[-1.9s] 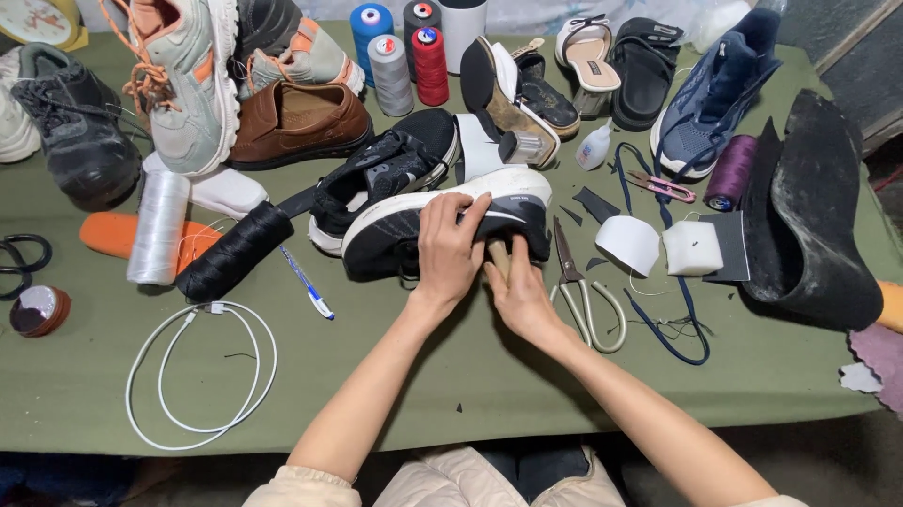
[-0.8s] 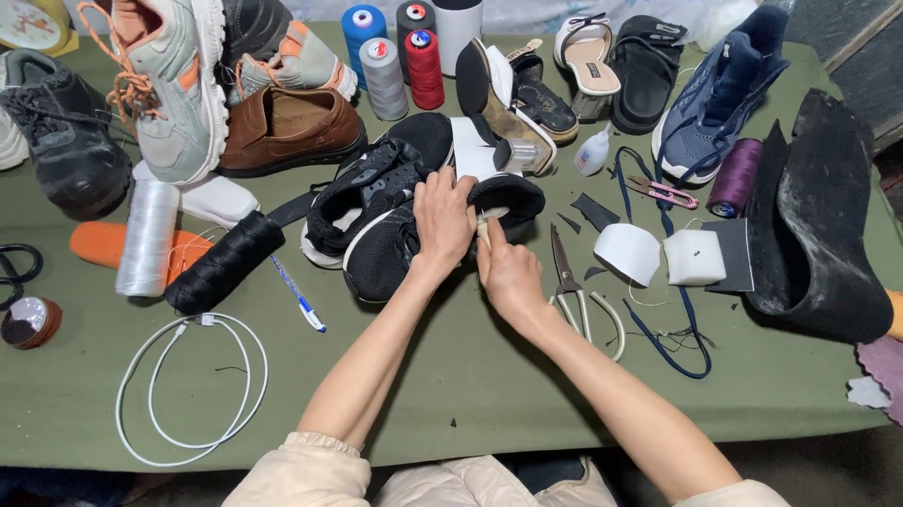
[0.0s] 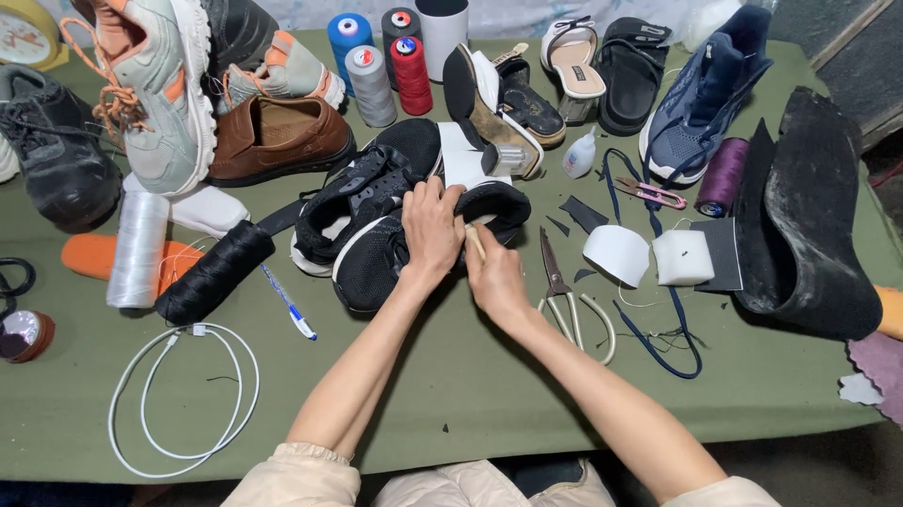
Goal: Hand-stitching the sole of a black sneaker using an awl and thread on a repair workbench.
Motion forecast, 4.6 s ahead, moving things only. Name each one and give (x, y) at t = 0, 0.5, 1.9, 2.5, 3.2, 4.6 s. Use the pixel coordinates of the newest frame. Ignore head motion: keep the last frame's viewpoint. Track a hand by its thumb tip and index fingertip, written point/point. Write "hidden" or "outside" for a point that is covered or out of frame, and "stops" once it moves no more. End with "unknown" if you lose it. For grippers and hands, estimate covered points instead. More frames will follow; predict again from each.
black sneaker with white sole: (427, 244) (431, 261) (424, 255) (422, 257) (423, 261) (415, 267)
wooden-handled awl: (474, 242) (479, 277) (478, 263) (476, 273) (478, 280) (462, 256)
left hand: (455, 211)/(461, 195) (461, 246)/(475, 219) (450, 232)/(462, 212) (450, 248)/(463, 219) (449, 248)/(466, 225) (435, 231)/(440, 217)
right hand: (468, 243)/(473, 225) (478, 287)/(486, 255) (472, 278)/(488, 251) (474, 276)/(479, 259) (473, 282)/(477, 257) (490, 281)/(484, 256)

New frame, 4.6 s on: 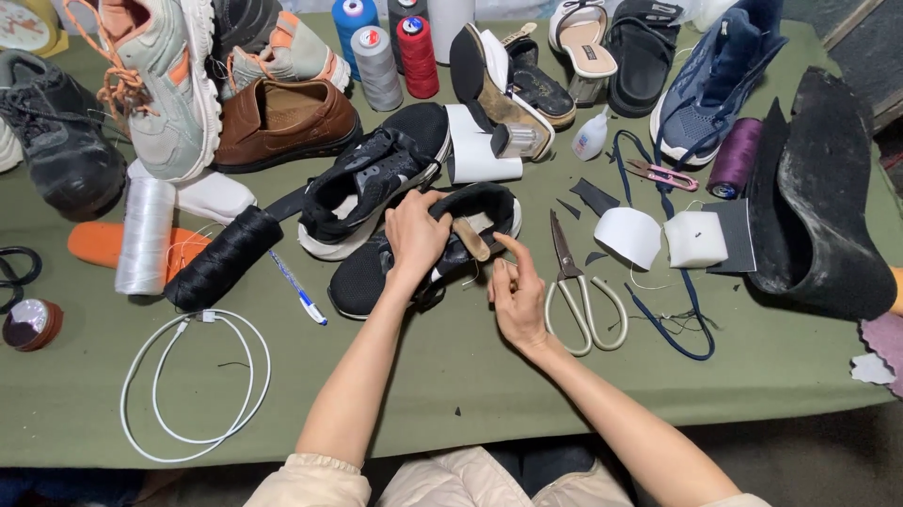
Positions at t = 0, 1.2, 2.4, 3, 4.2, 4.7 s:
black sneaker with white sole: (423, 251) (421, 252) (433, 279) (429, 267) (434, 273) (443, 270)
length of white thread: (471, 280) (503, 219) (486, 212) stops
left hand: (443, 214)/(448, 200) (446, 219)/(445, 201) (477, 282)/(488, 281) (477, 280)/(480, 270) (473, 195)/(481, 198) (544, 176)/(566, 156)
right hand: (500, 263)/(494, 238) (522, 218)/(527, 230) (510, 302)/(501, 228) (497, 297)/(491, 217) (484, 304)/(485, 224) (485, 301)/(493, 210)

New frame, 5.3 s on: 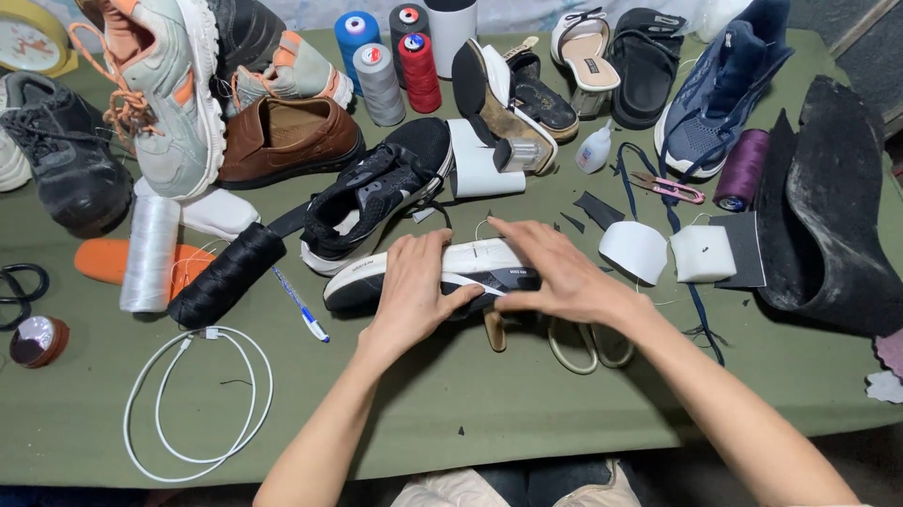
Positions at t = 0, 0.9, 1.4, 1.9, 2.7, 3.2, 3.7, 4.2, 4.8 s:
black sneaker with white sole: (435, 279) (432, 278) (432, 281) (429, 288) (436, 283) (438, 282) (432, 272) (429, 259) (429, 259)
length of white thread: (483, 225) (483, 225) (485, 227) (461, 240) (549, 223) (603, 216) (512, 319) (513, 308) (542, 303)
left hand: (475, 292)/(451, 236) (480, 291)/(460, 243) (480, 293)/(459, 247) (478, 300)/(446, 263) (483, 295)/(456, 253) (484, 289)/(461, 255) (455, 311)/(454, 221) (461, 294)/(454, 201) (461, 291)/(454, 203)
right hand: (495, 311)/(492, 222) (551, 176)/(526, 167) (486, 195)/(497, 215) (448, 225)/(450, 234) (615, 184)/(584, 172) (697, 180)/(688, 171) (525, 339)/(523, 322) (522, 330)/(521, 311) (567, 313)/(574, 318)

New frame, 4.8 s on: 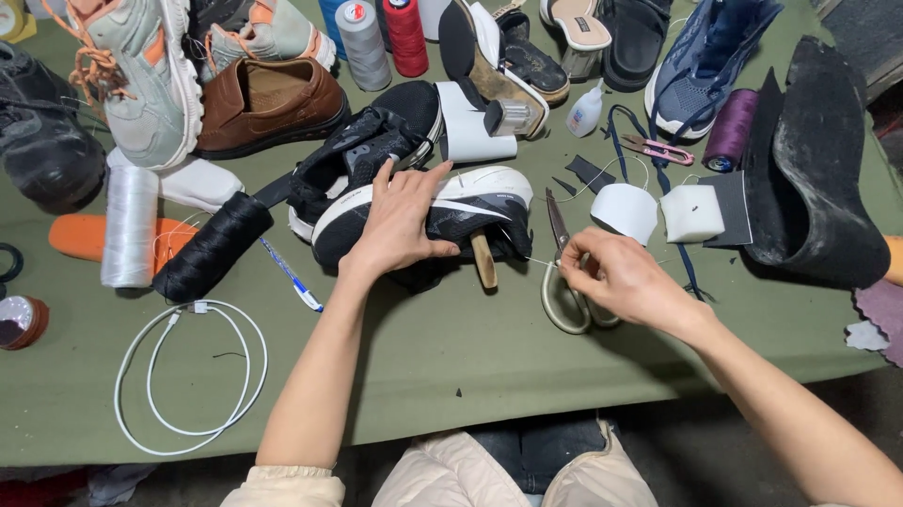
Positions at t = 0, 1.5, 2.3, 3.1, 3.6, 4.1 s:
length of white thread: (539, 262) (548, 278) (540, 269) (561, 316) hidden hidden
left hand: (457, 255)/(448, 164) (475, 251)/(450, 193) (475, 254)/(461, 197) (468, 250)/(454, 205) (488, 254)/(467, 215) (474, 247)/(456, 207)
right hand: (565, 270)/(571, 275) (600, 311)/(605, 325) (580, 282)/(586, 271) (476, 276)/(487, 266) (497, 263)/(494, 250) (497, 275)/(493, 253)

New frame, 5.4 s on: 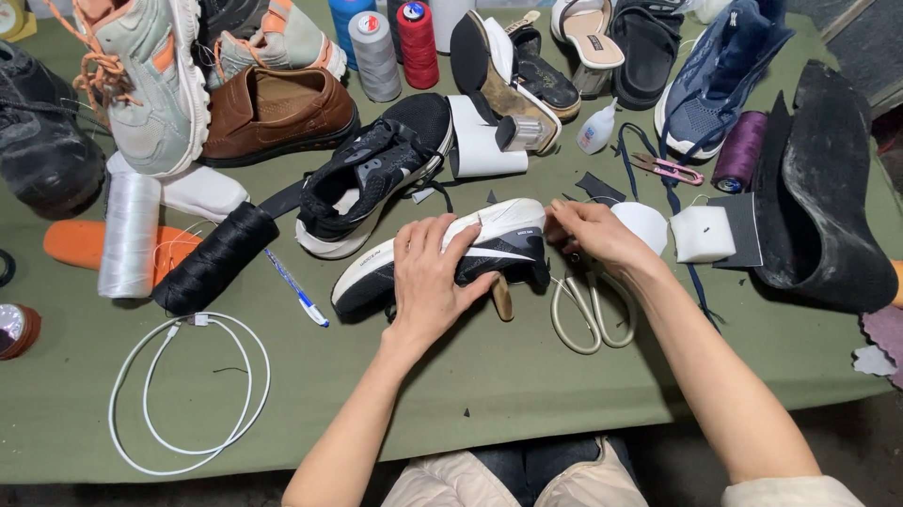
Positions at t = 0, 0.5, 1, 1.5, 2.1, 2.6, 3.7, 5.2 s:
length of white thread: (543, 225) (535, 198) (518, 206) (500, 190) (500, 179) (437, 217) (478, 214) (475, 217)
left hand: (492, 275)/(476, 230) (492, 276)/(475, 230) (491, 278)/(475, 230) (488, 279)/(475, 231) (476, 180)/(504, 151) (380, 224)/(392, 206) (468, 220)/(470, 214) (466, 214)/(469, 208)
right hand: (554, 201)/(543, 220) (528, 164)/(514, 161) (546, 204)/(533, 199) (521, 180)/(510, 176) (518, 160)/(499, 145) (513, 205)/(495, 192) (491, 223)/(493, 220) (529, 311)/(528, 303)

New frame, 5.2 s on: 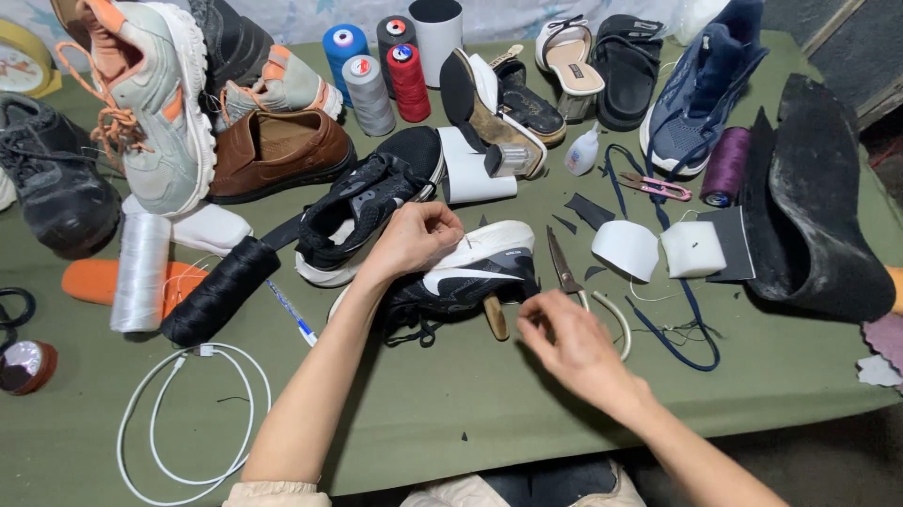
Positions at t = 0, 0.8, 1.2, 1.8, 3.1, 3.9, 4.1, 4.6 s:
left hand: (457, 237)/(460, 231) (449, 235)/(457, 218) (440, 226)/(450, 226) (464, 249)/(466, 241) (460, 317)/(462, 238) (453, 307)/(462, 232) (451, 301)/(460, 229) (450, 297)/(459, 225)
right hand: (521, 330)/(520, 322) (496, 327)/(503, 312) (494, 326)/(501, 313) (493, 325)/(502, 313) (490, 334)/(505, 319) (485, 327)/(500, 310) stops

